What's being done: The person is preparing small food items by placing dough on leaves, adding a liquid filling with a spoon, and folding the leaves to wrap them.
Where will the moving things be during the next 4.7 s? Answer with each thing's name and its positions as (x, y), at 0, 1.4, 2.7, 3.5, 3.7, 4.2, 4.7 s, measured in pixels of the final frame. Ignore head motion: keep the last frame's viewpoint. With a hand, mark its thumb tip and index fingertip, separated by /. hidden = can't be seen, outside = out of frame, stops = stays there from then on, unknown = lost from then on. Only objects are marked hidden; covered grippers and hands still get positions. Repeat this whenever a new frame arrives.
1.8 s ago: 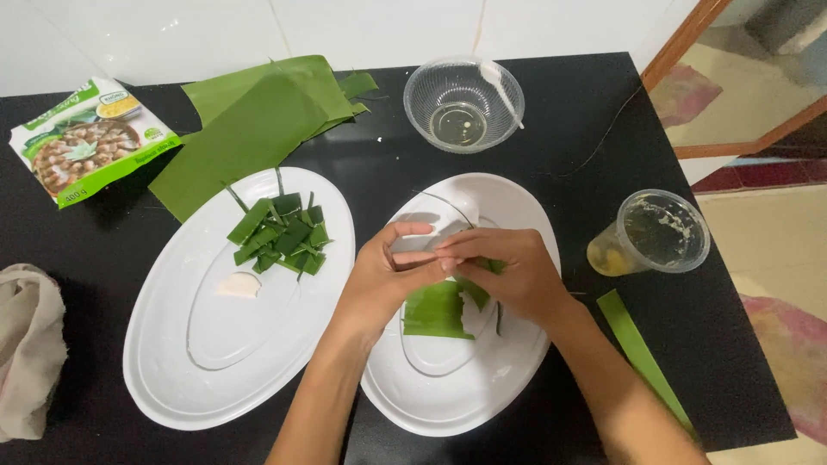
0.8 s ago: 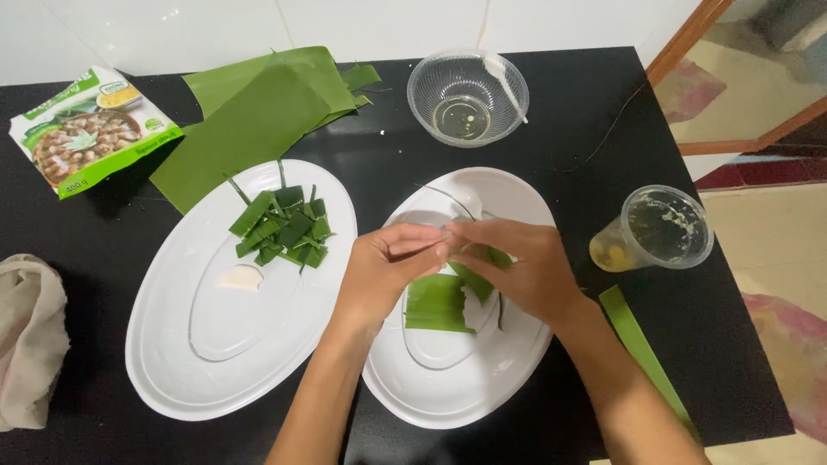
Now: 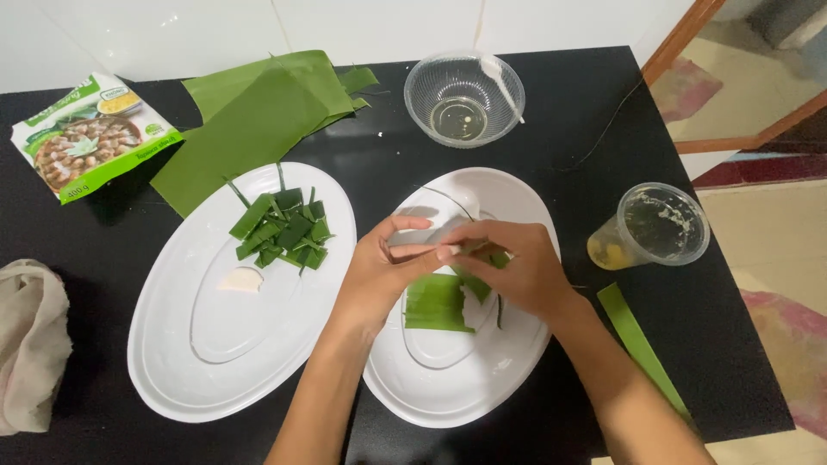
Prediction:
left hand: (451, 252)/(431, 226) (458, 262)/(435, 230) (456, 263)/(437, 228) (448, 249)/(444, 237) (450, 253)/(445, 235) (450, 257)/(436, 224) (459, 257)/(440, 227)

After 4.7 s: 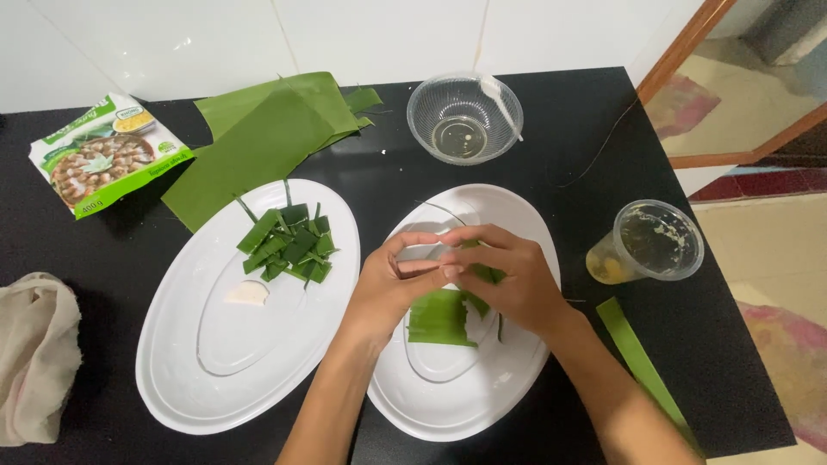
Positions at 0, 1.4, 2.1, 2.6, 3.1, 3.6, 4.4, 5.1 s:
small white dough piece: (447, 266) (445, 268) (451, 269) (434, 314) (434, 311) (432, 314) (439, 309) (440, 312)
left hand: (460, 271)/(442, 241) (460, 276)/(441, 243) (429, 280)/(423, 256) (439, 346)/(426, 298) (429, 331)/(422, 295) stops
right hand: (445, 273)/(440, 261) (444, 276)/(441, 268) (462, 274)/(455, 255) (441, 309)/(435, 310) (440, 315)/(450, 312) (439, 314)/(444, 308) (459, 334)/(445, 310) (455, 327)/(439, 300)

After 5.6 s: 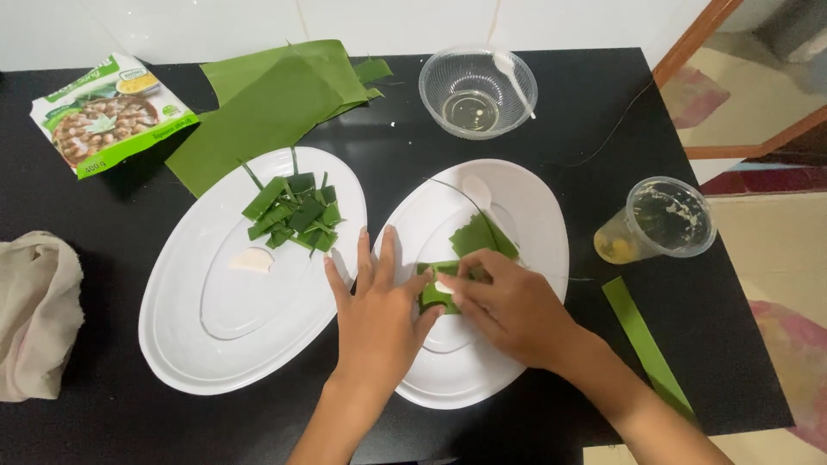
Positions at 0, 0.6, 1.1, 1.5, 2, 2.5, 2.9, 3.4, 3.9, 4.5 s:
right hand: (460, 298)/(438, 275) (451, 312)/(439, 291) (457, 318)/(441, 298) (457, 297)/(444, 283) (448, 297)/(436, 278) (463, 302)/(450, 284) (472, 309)/(454, 289) (457, 309)/(444, 293) (463, 295)/(451, 282) (469, 299)/(457, 287)

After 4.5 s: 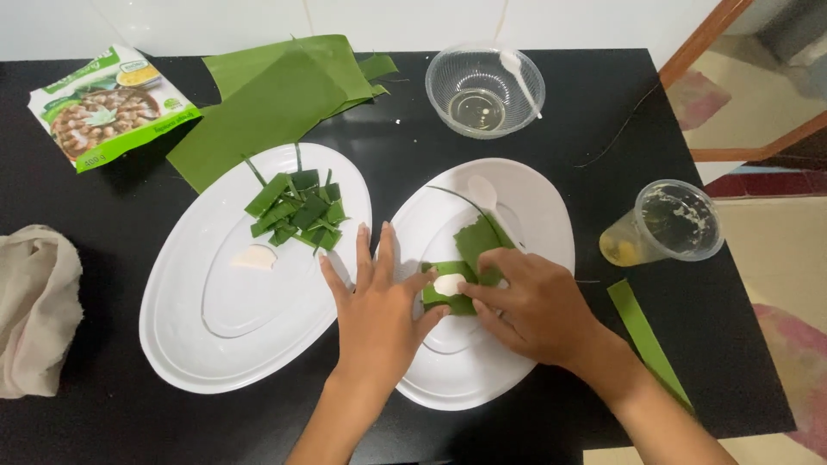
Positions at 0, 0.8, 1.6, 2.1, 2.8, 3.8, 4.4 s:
white plastic spoon: (498, 216) (498, 216) (498, 216) (498, 216) (498, 216) (584, 198) (711, 269)
clear plastic cup with yellow filling: (662, 227) (662, 227) (662, 227) (662, 227) (662, 227) (662, 227) (690, 252)
left hand: (443, 310)/(434, 274) (448, 310)/(430, 276) (443, 309)/(424, 279) (441, 310)/(427, 274) (444, 313)/(423, 276) (467, 282)/(458, 244) (658, 224)/(654, 234)
right hand: (475, 300)/(463, 287) (452, 305)/(440, 290) (447, 300)/(436, 288) (450, 312)/(439, 300) (449, 292)/(434, 282) (623, 228)/(611, 204) (722, 280)/(723, 267)

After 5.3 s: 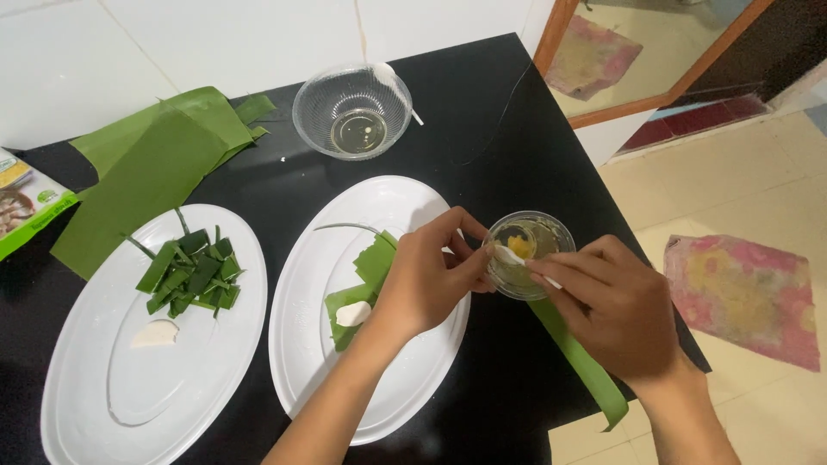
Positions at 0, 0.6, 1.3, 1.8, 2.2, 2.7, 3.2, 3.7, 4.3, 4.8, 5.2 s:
small white dough piece: (353, 313) (353, 313) (353, 313) (353, 313) (353, 313) (353, 313) (353, 313) (344, 321) (347, 319) (349, 322) (334, 281)
square banana leaf wrapper: (353, 318) (353, 318) (353, 318) (353, 318) (353, 318) (353, 318) (353, 318) (353, 318) (353, 318) (361, 322) (348, 281)
white plastic spoon: (527, 266) (557, 245) (537, 259) (548, 214) (342, 276) (332, 278) (359, 240) (364, 258) (364, 258) (364, 258) hidden
clear plastic cup with yellow filling: (527, 254) (529, 252) (529, 249) (519, 228) stops
left hand: (494, 247)/(489, 250) (496, 245)/(486, 251) (496, 246)/(485, 250) (415, 200)/(421, 203) (330, 323)/(331, 312) (330, 335)/(343, 325) (337, 339)/(337, 326) (341, 351)/(326, 318) (344, 352)/(329, 317) (341, 352)/(326, 313) (310, 277)/(327, 277)
right hand: (539, 282)/(534, 260) (580, 247)/(574, 237) (547, 269)/(544, 247) (596, 199)/(555, 198) (345, 249)/(337, 274) (336, 251)/(332, 276) (382, 225)/(389, 218) (356, 330)/(347, 325) (354, 338)/(349, 331) (365, 297)/(367, 292) (354, 257)/(350, 250)

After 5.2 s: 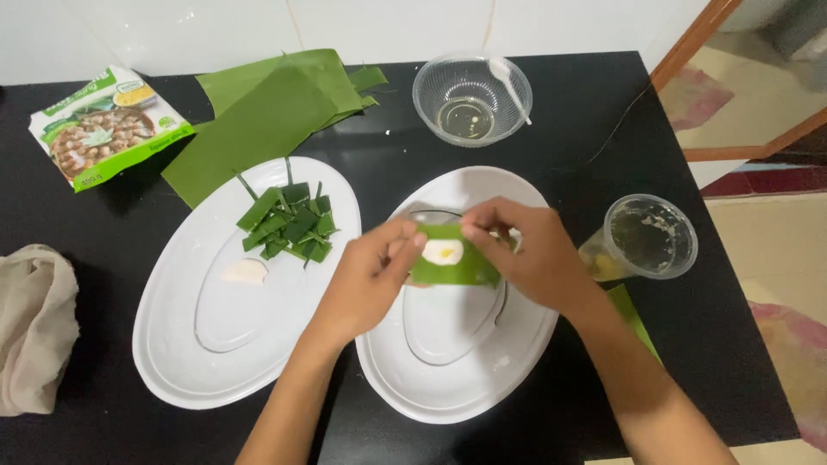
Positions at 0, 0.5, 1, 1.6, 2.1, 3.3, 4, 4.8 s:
square banana leaf wrapper: (451, 256) (446, 246) (450, 249) (454, 256) (455, 270) (447, 235) stops
left hand: (423, 242)/(435, 247) (417, 202)/(444, 224) (427, 235)/(437, 234) (433, 242)/(440, 243) (439, 261)/(443, 256) (442, 234)/(442, 229) (427, 226)/(436, 230) (436, 226)/(427, 219)
right hand: (469, 233)/(465, 226) (467, 232)/(450, 222) (474, 226)/(450, 220) (456, 243)/(453, 237) (454, 256)/(449, 252) (454, 230)/(442, 223) (454, 227)/(447, 212) (452, 230)/(451, 233)

